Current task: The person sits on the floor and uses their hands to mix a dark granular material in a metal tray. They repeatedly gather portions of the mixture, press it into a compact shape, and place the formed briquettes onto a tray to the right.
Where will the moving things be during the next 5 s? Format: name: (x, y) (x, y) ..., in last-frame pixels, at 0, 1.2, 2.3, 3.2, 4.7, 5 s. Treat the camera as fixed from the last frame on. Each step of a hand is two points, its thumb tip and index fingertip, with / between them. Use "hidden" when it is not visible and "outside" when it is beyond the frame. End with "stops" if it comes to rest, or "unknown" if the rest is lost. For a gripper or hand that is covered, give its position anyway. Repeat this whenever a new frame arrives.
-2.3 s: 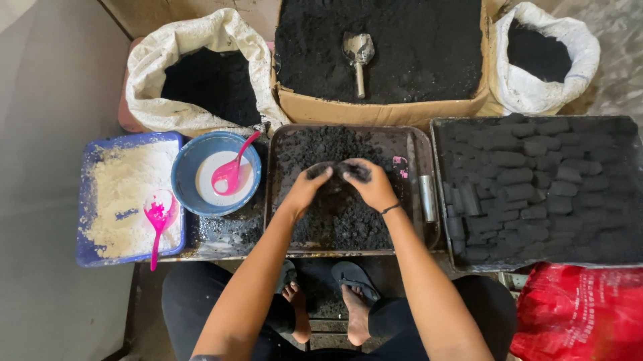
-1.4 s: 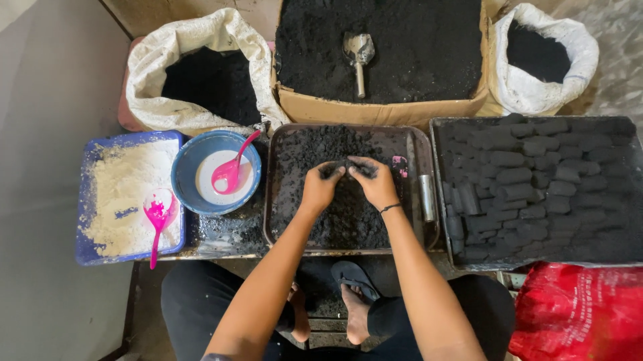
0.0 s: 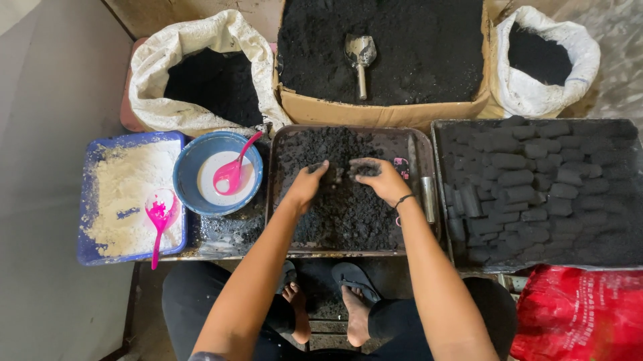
left hand: (318, 164)/(317, 169) (345, 207)/(330, 179) (344, 164)/(335, 159) (343, 174)/(331, 170) (339, 178)/(331, 171) (341, 164)/(327, 163)
right hand: (355, 175)/(352, 163) (348, 195)/(347, 169) (351, 178)/(355, 154) stops

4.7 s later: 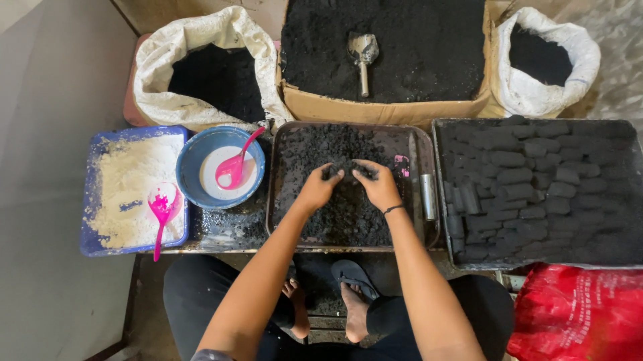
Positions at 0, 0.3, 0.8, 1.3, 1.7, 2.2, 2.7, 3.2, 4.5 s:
left hand: (341, 173)/(332, 166) (343, 158)/(329, 158) (349, 165)/(346, 162) (348, 179)/(339, 163) (343, 177)/(337, 176) (339, 175)/(328, 167) (345, 154)/(336, 166) (344, 164)/(338, 170) (336, 185)/(327, 170)
right hand: (353, 172)/(355, 163) (356, 169)/(352, 161) (350, 169)/(353, 158) (356, 174)/(359, 157) (355, 163)/(356, 161) (360, 172)/(362, 161) (345, 180)/(348, 163) (359, 168)/(360, 158) (366, 196)/(364, 180)

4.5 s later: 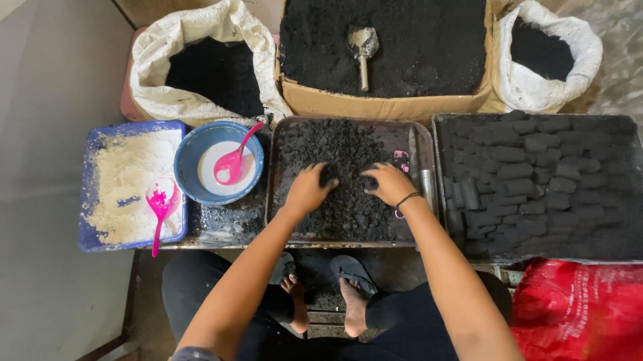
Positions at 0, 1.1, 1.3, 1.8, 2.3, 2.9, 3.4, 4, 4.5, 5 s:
left hand: (335, 180)/(326, 165) (358, 166)/(351, 158) (352, 164)/(351, 162) (345, 156)/(348, 163) (321, 210)/(304, 183) (316, 189)/(312, 187) (334, 180)/(328, 171) (336, 222)/(315, 158) (340, 203)/(328, 153) (321, 188)/(321, 167)
right hand: (366, 192)/(363, 175) (352, 167)/(352, 155) (353, 167)/(354, 158) (353, 160)/(354, 156) (374, 204)/(376, 174) (368, 174)/(372, 169) (357, 167)/(357, 163) (344, 213)/(371, 156) (338, 197)/(345, 149) (349, 180)/(348, 159)

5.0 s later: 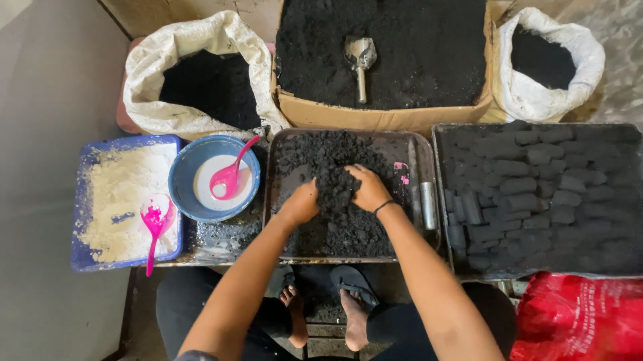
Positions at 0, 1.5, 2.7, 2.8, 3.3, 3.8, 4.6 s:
left hand: (319, 202)/(319, 181) (329, 182)/(327, 172) (325, 255)/(306, 200) (332, 245)/(312, 193) (333, 217)/(326, 177) (316, 207)/(322, 183) (332, 188)/(325, 169)
right hand: (347, 195)/(346, 173) (364, 184)/(356, 168) (360, 249)/(368, 190) (355, 242)/(366, 185) (356, 211)/(360, 174) (359, 203)/(358, 181) (364, 188)/(359, 168)

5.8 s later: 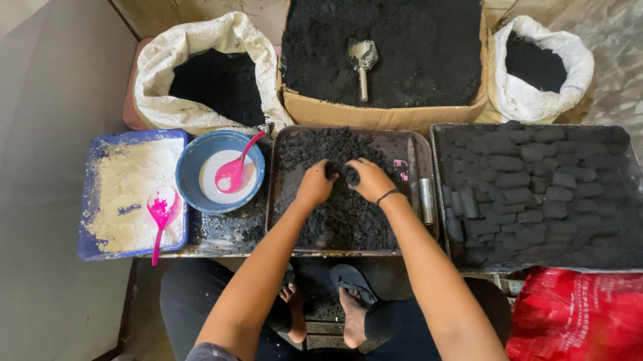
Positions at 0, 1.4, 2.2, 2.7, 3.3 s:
left hand: (338, 173)/(329, 164) (335, 186)/(334, 174) (338, 180)/(333, 172) (317, 160)/(307, 151) (318, 159)/(325, 145)
right hand: (349, 184)/(347, 166) (349, 186)/(346, 170) (352, 176)/(351, 171) (390, 170)/(395, 157) (369, 162)/(369, 159)

